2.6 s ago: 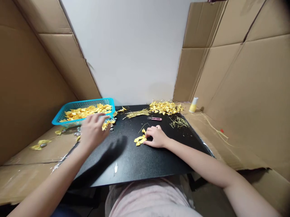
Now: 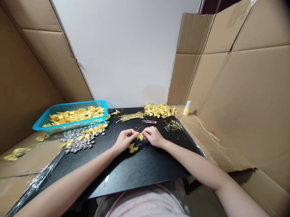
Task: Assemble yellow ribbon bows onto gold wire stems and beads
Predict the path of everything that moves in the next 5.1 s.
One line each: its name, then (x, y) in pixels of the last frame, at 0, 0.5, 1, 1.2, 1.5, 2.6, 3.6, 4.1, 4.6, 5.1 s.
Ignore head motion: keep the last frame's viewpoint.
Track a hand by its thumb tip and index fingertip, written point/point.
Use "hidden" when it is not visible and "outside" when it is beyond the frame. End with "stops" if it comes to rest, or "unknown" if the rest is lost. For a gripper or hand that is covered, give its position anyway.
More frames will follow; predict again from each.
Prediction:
yellow ribbon bow: (140, 137) (140, 135) (140, 140) (139, 139) (140, 138) (141, 138) (141, 137) (140, 138) (104, 125) hidden
left hand: (139, 134)/(137, 139) (136, 131)/(136, 137) (141, 141)/(138, 143) (139, 139)/(136, 143) (139, 136)/(135, 141) (140, 136)/(138, 140) (138, 136)/(137, 140) (138, 136)/(137, 139) (111, 124)/(107, 126) (130, 134)/(130, 134)
right hand: (141, 133)/(143, 139) (142, 132)/(144, 138) (139, 142)/(145, 144) (141, 140)/(143, 143) (142, 137)/(143, 142) (140, 139)/(143, 141) (141, 135)/(145, 139) (140, 136)/(144, 139) (143, 133)/(144, 137) (140, 141)/(140, 137)

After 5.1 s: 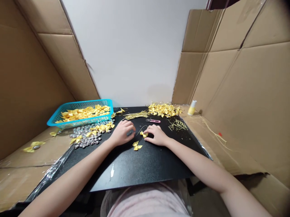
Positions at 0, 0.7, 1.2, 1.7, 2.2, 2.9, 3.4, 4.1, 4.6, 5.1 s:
yellow ribbon bow: (144, 134) (143, 134) (143, 133) (143, 135) (143, 139) (142, 145) (143, 144) (143, 142) (143, 141) (107, 118)
left hand: (134, 132)/(134, 132) (142, 134)/(142, 133) (142, 131)/(141, 133) (141, 132)/(139, 136) (143, 139)/(140, 141) (144, 143)/(139, 146) (144, 140)/(137, 145) (143, 138)/(138, 143) (142, 138)/(137, 144) (109, 118)/(104, 123)
right hand: (144, 139)/(144, 135) (143, 134)/(143, 137) (144, 130)/(146, 136) (145, 131)/(145, 137) (142, 141)/(147, 142) (143, 146)/(147, 149) (144, 143)/(148, 145) (142, 140)/(147, 142) (143, 138)/(149, 143) (137, 153)/(136, 145)

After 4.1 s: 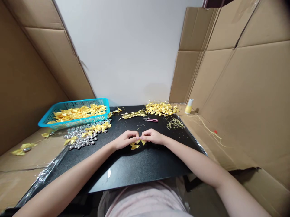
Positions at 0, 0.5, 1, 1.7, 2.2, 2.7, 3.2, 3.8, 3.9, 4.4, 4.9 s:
yellow ribbon bow: (140, 141) (140, 140) (103, 118) hidden hidden hidden hidden hidden hidden hidden hidden
yellow ribbon bow: (134, 146) (134, 146) (134, 146) (139, 134) (139, 144) (140, 137) (140, 138) (139, 136) (139, 136) (138, 140) (140, 142)
left hand: (141, 138)/(136, 143) (140, 137)/(135, 143) (105, 117)/(100, 123) (141, 136)/(140, 138) (140, 143)/(137, 149) (140, 134)/(139, 142) (140, 136)/(138, 138) (140, 132)/(136, 137) (139, 133)/(135, 137) (138, 138)/(136, 140) (140, 140)/(138, 144)
right hand: (139, 139)/(145, 142) (140, 137)/(147, 142) (135, 152)/(133, 145) (140, 130)/(140, 134) (138, 142)/(142, 144) (140, 135)/(143, 139) (141, 138)/(142, 141) (141, 135)/(144, 139) (141, 134)/(144, 139) (141, 139)/(142, 142) (140, 142)/(143, 145)

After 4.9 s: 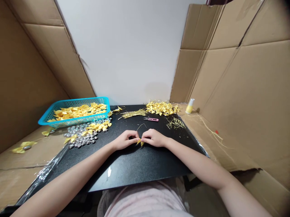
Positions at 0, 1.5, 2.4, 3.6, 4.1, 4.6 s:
yellow ribbon bow: (140, 142) (140, 136) (139, 135) (139, 135) (138, 134) (140, 138)
left hand: (141, 140)/(138, 143) (141, 136)/(138, 139) (139, 133)/(139, 137) (140, 134)/(136, 137) (138, 131)/(138, 136) (142, 137)/(139, 139)
right hand: (141, 141)/(143, 144) (141, 134)/(145, 139) (140, 135)/(145, 140) (138, 140)/(142, 142) (140, 135)/(143, 140) (140, 139)/(144, 138)

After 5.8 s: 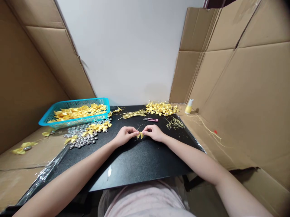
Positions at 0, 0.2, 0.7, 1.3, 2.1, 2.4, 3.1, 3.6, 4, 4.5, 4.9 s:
right hand: (141, 133)/(142, 134) (140, 132)/(142, 133) (141, 133)/(142, 133) (141, 133)/(143, 135) (141, 129)/(142, 134) (141, 130)/(142, 134) (142, 130)/(142, 135) (142, 131)/(142, 135) (139, 138)/(143, 138) stops

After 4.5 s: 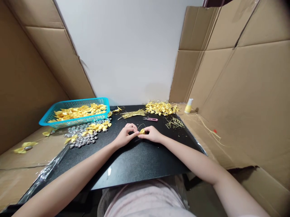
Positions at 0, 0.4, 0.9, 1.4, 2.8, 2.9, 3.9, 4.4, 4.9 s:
yellow ribbon bow: (142, 132) (141, 132) (140, 134) (130, 140) (130, 140) (130, 140) (130, 140) hidden hidden
gold wire stem: (141, 124) (141, 124) (141, 124) (141, 124) (139, 127) (142, 126) (144, 128) (210, 122) hidden
left hand: (140, 132)/(137, 136) (139, 132)/(138, 137) (139, 132)/(136, 136) (133, 132)/(131, 132) (141, 122)/(140, 124) (140, 121)/(137, 123) (148, 132)/(146, 137) (159, 149)/(155, 156) (137, 138)/(134, 144)
right hand: (138, 137)/(143, 138) (138, 138)/(144, 138) (139, 135)/(142, 137) (147, 127)/(147, 127) (141, 131)/(140, 130) (141, 130)/(141, 131) (144, 128)/(142, 128) (213, 112)/(210, 112) unknown

